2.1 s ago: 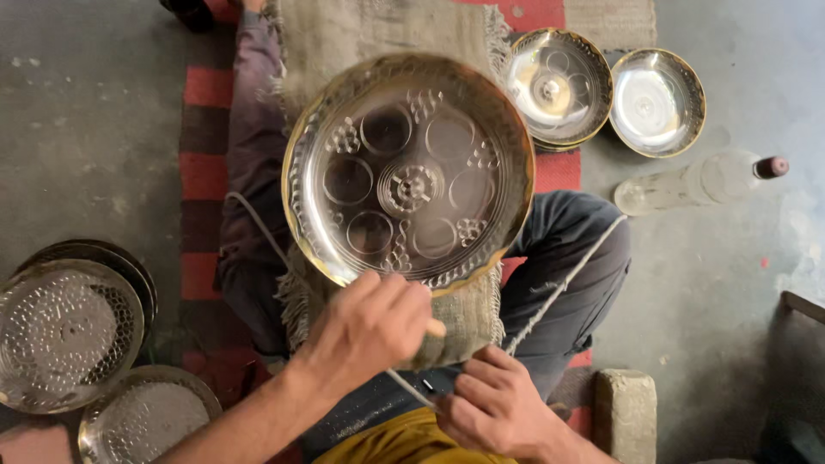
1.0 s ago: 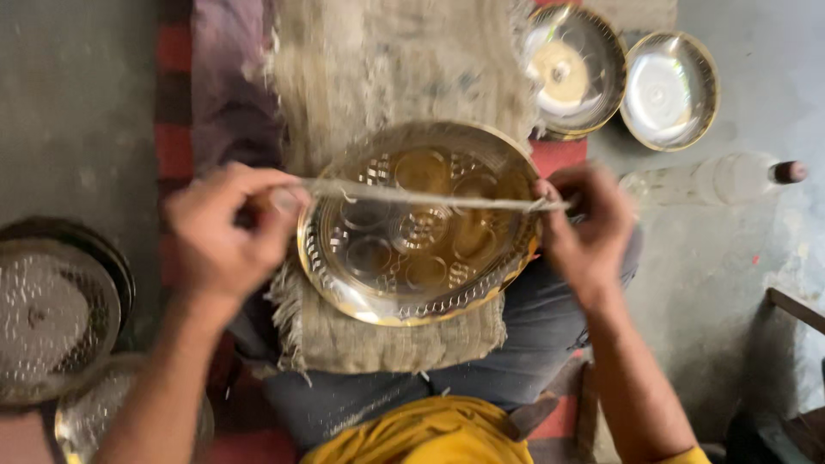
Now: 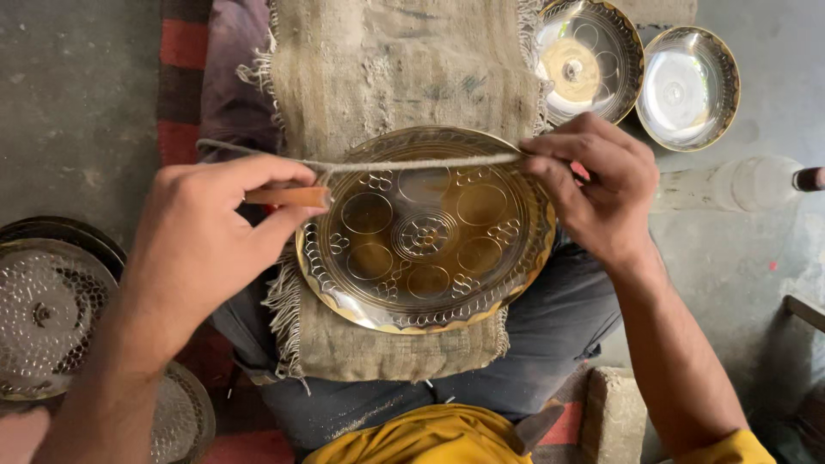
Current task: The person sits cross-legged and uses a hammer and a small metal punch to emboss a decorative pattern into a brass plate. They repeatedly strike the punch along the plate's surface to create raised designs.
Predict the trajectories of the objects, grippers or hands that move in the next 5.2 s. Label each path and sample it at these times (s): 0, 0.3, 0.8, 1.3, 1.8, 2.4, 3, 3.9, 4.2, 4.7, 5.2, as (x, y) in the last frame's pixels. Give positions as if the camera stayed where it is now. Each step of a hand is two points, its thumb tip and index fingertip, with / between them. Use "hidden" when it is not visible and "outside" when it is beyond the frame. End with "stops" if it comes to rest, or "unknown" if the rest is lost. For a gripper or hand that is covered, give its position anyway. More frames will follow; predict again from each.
white rope: (415, 165) (422, 159) (423, 143) stops
small orange-handled metal punch: (286, 197) (274, 162) (446, 205) (486, 235) (491, 253) (493, 259) (505, 256) (472, 267) (404, 271) (467, 290) (533, 310)
dark wooden bar mallet: (539, 423) (539, 423) (549, 425) (668, 333) (598, 248) (611, 254) (700, 303) (620, 210) (531, 213) (557, 251) (609, 329)
left hand: (319, 204)/(316, 169) (316, 165)/(300, 160) (444, 257)/(454, 200) (451, 258)/(486, 222) (442, 255)/(488, 230) (430, 255)/(490, 238) (472, 277)/(508, 244) (447, 273)/(468, 247) (426, 282)/(410, 269) (444, 278)/(462, 255) (458, 283)/(520, 287)
right hand: (523, 158)/(528, 142) (546, 153)/(543, 141) (572, 395)/(556, 403) (646, 366)/(644, 328) (616, 253)/(629, 262) (603, 263)/(618, 276) (594, 306)/(611, 306) (607, 260)/(645, 237) (619, 218)/(635, 194) (597, 258)/(635, 233) (566, 341)/(583, 343)

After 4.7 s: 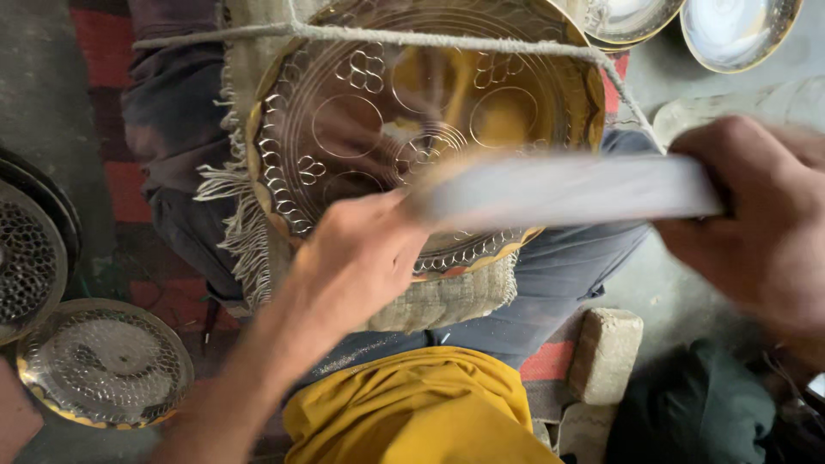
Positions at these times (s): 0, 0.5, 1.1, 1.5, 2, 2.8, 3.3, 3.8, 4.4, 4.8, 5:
small orange-handled metal punch: (470, 232) (545, 255) (536, 274) (539, 254) (484, 233) (397, 199) (452, 189) (534, 233) (518, 284) (530, 262) (525, 267)
dark wooden bar mallet: (574, 188) (612, 271) (693, 330) (688, 285) (554, 170) (390, 78) (568, 62) (681, 222) (663, 362) (639, 274) (667, 281)
left hand: (443, 218)/(466, 191) (459, 224)/(531, 229) (470, 237)/(524, 259) (473, 216)/(499, 225) (450, 211)/(474, 177) (426, 209)/(403, 192) (447, 215)/(448, 181) (459, 210)/(528, 204) (481, 248)/(497, 264) (447, 230)/(496, 238) (451, 238)/(510, 246)
right hand: (623, 196)/(675, 166) (567, 285)/(584, 286) (563, 286)/(570, 297) (564, 273)/(575, 286) (629, 196)/(652, 167) (615, 139)/(624, 94) (620, 167)/(662, 131) (596, 240)/(619, 236) (547, 293)/(556, 305) (546, 283)/(552, 288) (560, 282)/(579, 281)

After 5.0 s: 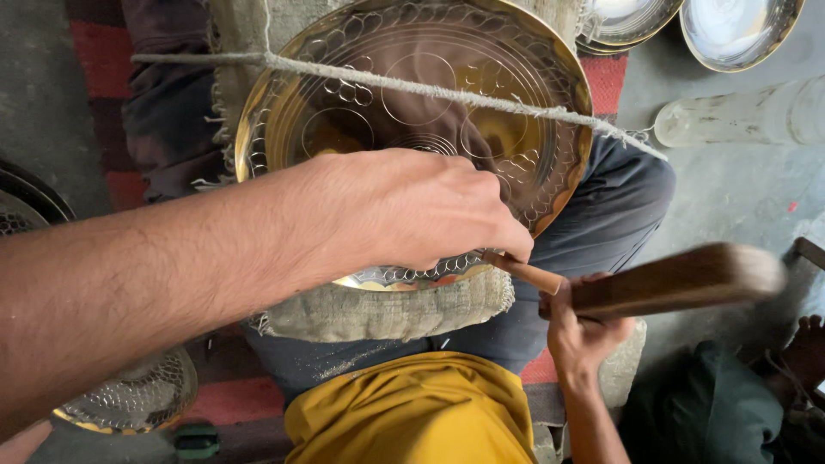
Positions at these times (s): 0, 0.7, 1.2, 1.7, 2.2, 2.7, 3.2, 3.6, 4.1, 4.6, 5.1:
small orange-handled metal punch: (525, 272) (516, 244) (460, 227) (398, 208) (432, 210) (499, 214) (517, 274) (505, 299) (423, 202) (425, 208) (386, 227)
dark wooden bar mallet: (670, 284) (677, 235) (529, 174) (496, 130) (752, 65) (606, 191) (575, 293) (560, 320) (736, 188) (685, 64) (494, 165)
left hand: (450, 244)/(510, 251) (430, 214)/(507, 216) (413, 231)/(420, 191) (414, 228)/(403, 209) (432, 230)/(431, 192) (432, 228)/(488, 190) (452, 253)/(489, 260) (483, 270)/(499, 280) (420, 224)/(419, 182) (417, 229)/(418, 197) (414, 226)/(402, 207)
right hand: (562, 285)/(581, 284) (583, 263)/(604, 257) (636, 188)/(648, 142) (633, 171)/(646, 127) (623, 163)/(646, 123) (633, 224)/(667, 192) (545, 295)/(560, 295) (527, 300)/(539, 319) (625, 241)/(642, 221) (630, 158)/(650, 117) (606, 132)/(628, 99)

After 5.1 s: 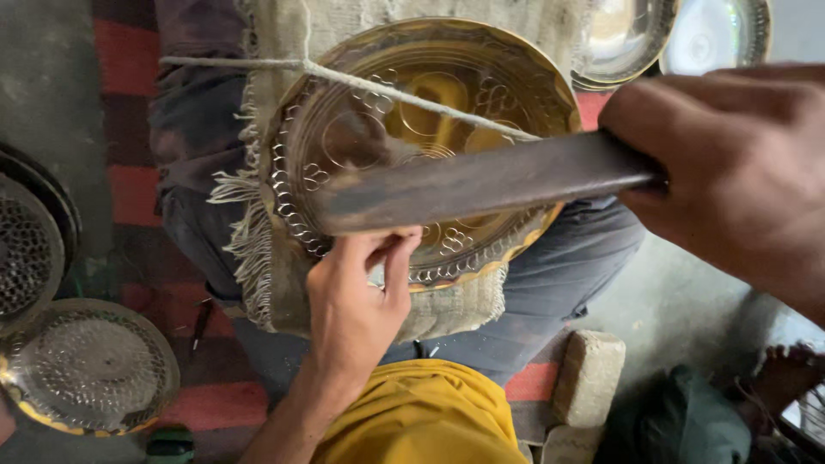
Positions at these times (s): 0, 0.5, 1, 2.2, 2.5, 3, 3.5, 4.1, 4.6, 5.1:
small orange-handled metal punch: (384, 233) (382, 231) (387, 235) (514, 286) (501, 299) (533, 251) (524, 275) (525, 245) (476, 213) (443, 202)
dark wooden bar mallet: (490, 180) (488, 159) (453, 179) (586, 309) (599, 341) (633, 270) (650, 319) (702, 244) (545, 184) (510, 151)
left hand: (410, 235)/(401, 215) (415, 234)/(389, 223) (417, 237)/(397, 223) (463, 252)/(489, 263) (459, 270)/(486, 282) (457, 227)/(517, 232) (466, 233)/(510, 257) (435, 214)/(508, 217) (413, 218)/(483, 187) (427, 223)/(427, 187)
right hand: (592, 156)/(612, 129) (598, 161)/(610, 125) (571, 150)/(585, 122) (548, 299)/(564, 292) (526, 315)/(533, 322) (537, 288)/(550, 288) (534, 296)/(539, 294) (578, 263)/(592, 272) (613, 221)/(643, 203) (613, 188)/(629, 151)

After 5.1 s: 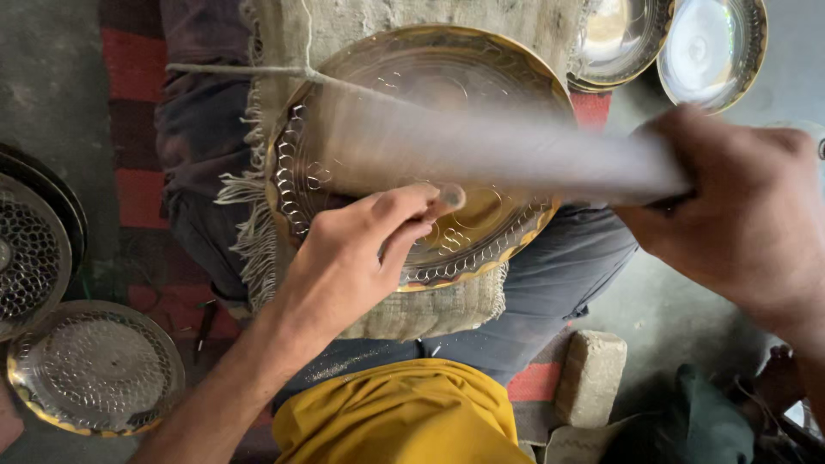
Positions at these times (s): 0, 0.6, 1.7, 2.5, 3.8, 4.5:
small orange-handled metal punch: (443, 202) (440, 177) (442, 182) (508, 248) (448, 191) (439, 199)
dark wooden bar mallet: (509, 152) (626, 103) (520, 130) (576, 251) (637, 97) (503, 150)
left hand: (428, 224)/(428, 188) (427, 209)/(428, 162) (429, 212)/(428, 165) (423, 220)/(501, 219) (419, 217)/(431, 174) (421, 223)/(422, 191)
right hand: (612, 188)/(627, 152) (581, 226)/(598, 188) (609, 153)/(648, 132) (550, 270)/(554, 286) (613, 168)/(645, 144) (608, 171)/(634, 148)

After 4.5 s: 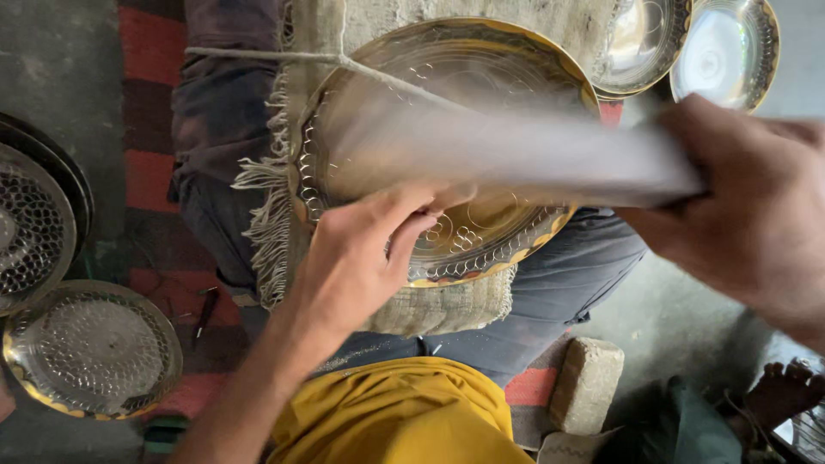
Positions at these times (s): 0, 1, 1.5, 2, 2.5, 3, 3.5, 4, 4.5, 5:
small orange-handled metal punch: (450, 197) (533, 251) (484, 203) (437, 195) (356, 212) (399, 211) (493, 220) (507, 267) (494, 293) (452, 184)
dark wooden bar mallet: (516, 152) (610, 290) (749, 111) (658, 84) (403, 144) (520, 164) (722, 202) (627, 325) (573, 346) (666, 253)
left hand: (431, 220)/(434, 188) (450, 213)/(524, 228) (421, 209)/(469, 182) (412, 221)/(419, 184) (401, 222)/(366, 204) (418, 219)/(418, 193) (420, 223)/(481, 200) (431, 226)/(488, 237) (462, 270)/(466, 279) (430, 205)/(464, 163)
right hand: (620, 178)/(648, 156) (528, 292)/(539, 298) (648, 206)/(672, 199) (628, 176)/(662, 130) (558, 143)/(539, 66) (635, 156)/(649, 120) (636, 238)/(642, 233) (541, 310)/(550, 316) (500, 348)/(515, 339) (564, 284)/(585, 274)

